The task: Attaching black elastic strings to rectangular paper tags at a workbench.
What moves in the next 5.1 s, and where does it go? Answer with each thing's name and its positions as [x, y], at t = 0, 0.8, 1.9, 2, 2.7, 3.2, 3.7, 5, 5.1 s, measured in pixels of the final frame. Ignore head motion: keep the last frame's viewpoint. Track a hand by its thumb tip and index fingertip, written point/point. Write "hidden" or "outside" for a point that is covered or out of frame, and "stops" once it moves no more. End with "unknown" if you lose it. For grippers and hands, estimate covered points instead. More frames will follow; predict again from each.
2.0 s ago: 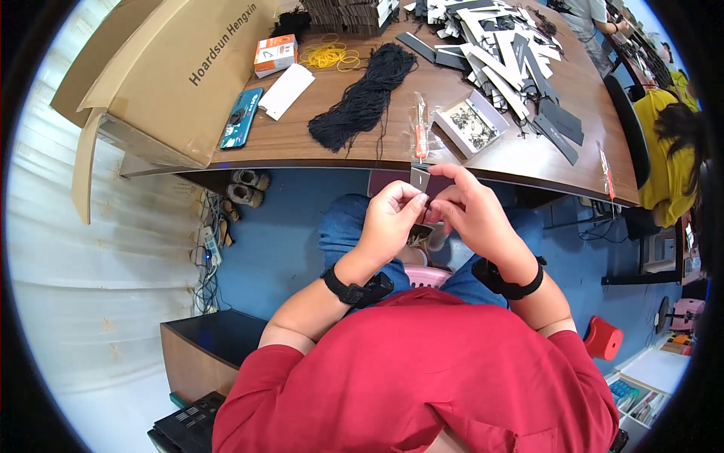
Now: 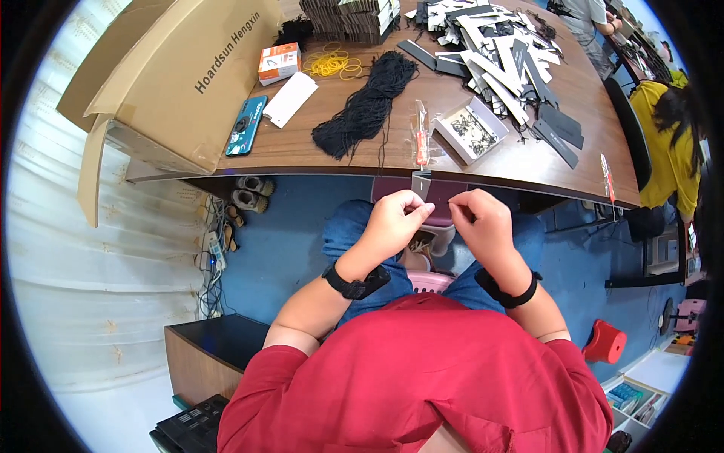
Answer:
left hand: [430, 208]/[427, 210] [435, 222]/[434, 217] [429, 213]/[430, 208] [425, 206]/[429, 208] [425, 205]/[428, 205] [432, 211]/[437, 206] [433, 211]/[436, 209] [428, 214]/[431, 213] [424, 219]/[428, 219]
right hand: [456, 207]/[457, 203] [445, 222]/[448, 218] [437, 214]/[441, 212] [436, 210]/[439, 207] [443, 210]/[448, 206] [454, 219]/[460, 217] [445, 215]/[446, 206] [444, 223]/[450, 223] [453, 214]/[457, 214]

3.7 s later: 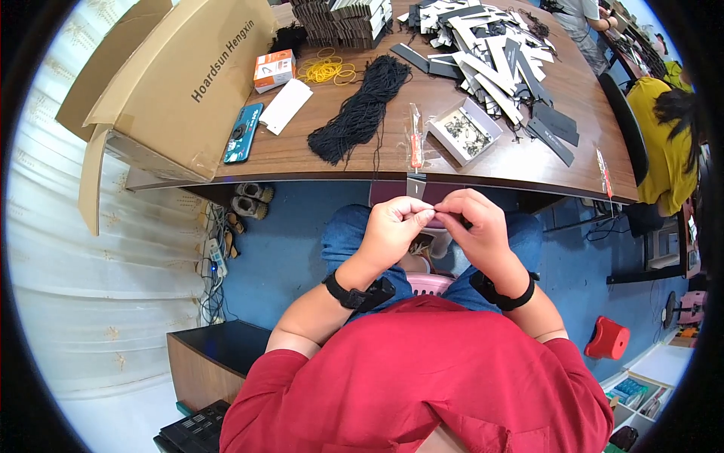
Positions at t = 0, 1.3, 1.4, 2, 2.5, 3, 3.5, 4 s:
black elastic string: [436, 212] [436, 220] [436, 218] [419, 212] [421, 207] [418, 199] [419, 210] [416, 199]
left hand: [429, 213]/[432, 210] [425, 216]/[428, 215] [421, 221]/[425, 221] [416, 213]/[423, 222] [414, 212]/[416, 207] [407, 198]/[408, 197] [417, 207]/[420, 206] [418, 207]/[422, 206]
right hand: [442, 216]/[442, 208] [441, 224]/[447, 224] [450, 216]/[454, 215] [426, 222]/[424, 211] [424, 217]/[427, 213] [429, 196]/[429, 196] [420, 213]/[422, 218] [426, 195]/[430, 186]

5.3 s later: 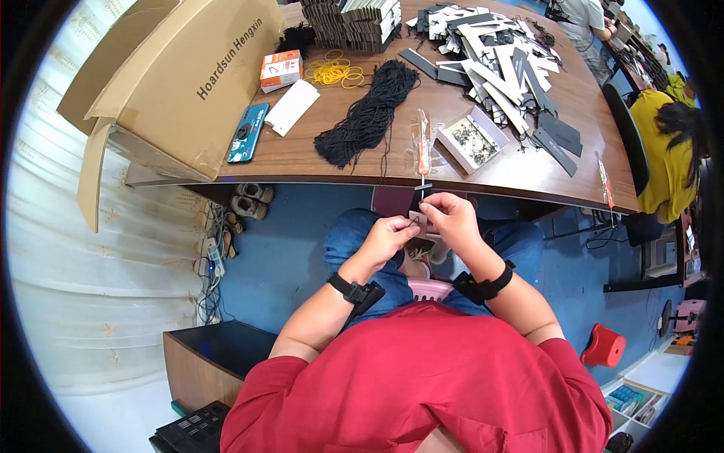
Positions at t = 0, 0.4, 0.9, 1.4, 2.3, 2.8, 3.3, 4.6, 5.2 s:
black elastic string: [420, 214] [422, 231] [464, 199] [424, 213] [452, 214] [462, 219] hidden hidden hidden
white rectangular paper tag: [417, 220] [431, 222] [453, 207] [430, 239] [429, 232] [424, 233] [466, 158] hidden hidden
white rectangular paper tag: [292, 108] [292, 108] [292, 108] [292, 108] [292, 108] [292, 108] [292, 108] [418, 227] [424, 214]
left hand: [421, 227]/[424, 230] [404, 232]/[410, 234] [406, 221]/[411, 219] [415, 215]/[421, 220] [440, 243]/[443, 221] [428, 250]/[434, 215] [405, 206]/[399, 177] [412, 210]/[413, 201] [411, 199]/[410, 196]
right hand: [424, 208]/[424, 205] [452, 198]/[450, 201] [484, 197]/[482, 194] [430, 233]/[420, 210] [473, 194]/[474, 195] [498, 192]/[497, 200] [503, 163]/[502, 171] [417, 232]/[420, 226] [424, 216]/[427, 215]

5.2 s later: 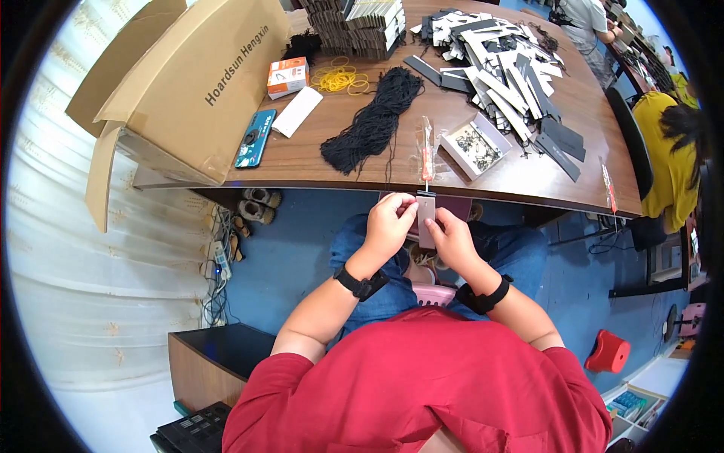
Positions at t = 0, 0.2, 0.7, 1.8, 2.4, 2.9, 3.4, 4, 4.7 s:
white rectangular paper tag: [427, 220] [427, 204] stops
black elastic string: [391, 161] [391, 161] [385, 174] [384, 184] [388, 189] [438, 261] [441, 237] [436, 211] [437, 204]
left hand: [415, 206]/[414, 202] [396, 197]/[387, 193] [381, 195]/[377, 192] [380, 178]/[385, 162] [379, 171]/[379, 153] [440, 238]/[447, 222] [437, 239]/[438, 240] [433, 214]/[436, 216] [430, 209]/[431, 208]
right hand: [428, 222]/[430, 221] [427, 235]/[438, 234] [391, 237]/[389, 230] [383, 192]/[382, 198] [388, 237]/[390, 242] [445, 274]/[450, 270] [452, 235]/[456, 231] [486, 150]/[485, 153] [455, 194]/[453, 199]

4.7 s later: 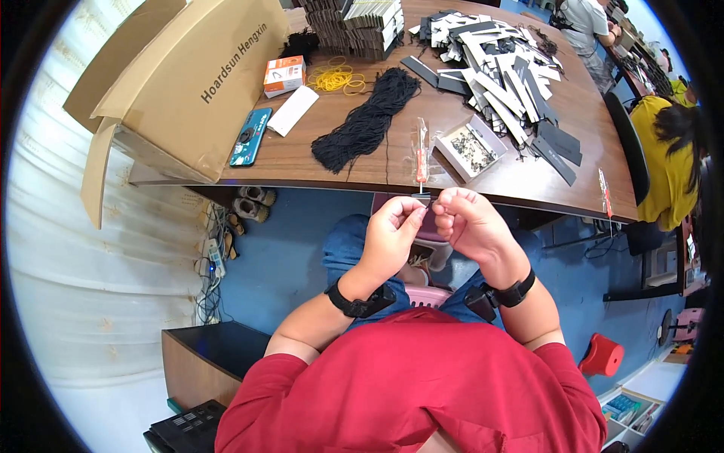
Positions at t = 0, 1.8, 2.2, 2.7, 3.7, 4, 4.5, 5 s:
black elastic string: [430, 206] [393, 223] [384, 207] [417, 227] [428, 219] [429, 219] [426, 222] [433, 221]
left hand: [423, 210]/[424, 209] [371, 184]/[373, 183] [306, 174]/[309, 173] [415, 213]/[416, 216] [423, 221]/[423, 223] [423, 222]/[423, 223] [423, 223]/[421, 225] [428, 226]/[430, 223]
right hand: [448, 196]/[446, 201] [415, 249]/[412, 253] [460, 238]/[460, 242] [423, 234]/[427, 231] [438, 222]/[439, 217] [441, 221]/[440, 214] [440, 224]/[436, 208] [446, 219]/[450, 216]

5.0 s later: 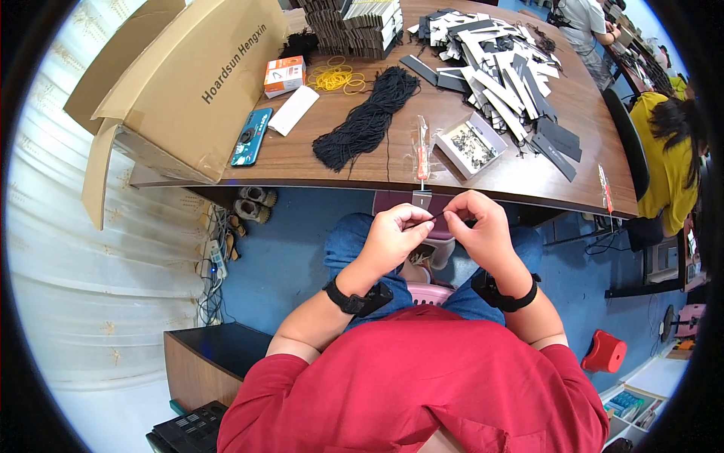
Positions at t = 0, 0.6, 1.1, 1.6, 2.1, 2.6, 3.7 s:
black elastic string: [434, 217] [436, 221] [431, 226] [425, 233] [426, 227] [432, 216] [447, 229]
right hand: [448, 215]/[451, 212] [444, 225]/[448, 222] [440, 231]/[442, 229] [442, 229]/[445, 239] [438, 232]/[441, 228] [440, 224]/[443, 220] [457, 233]/[456, 233]

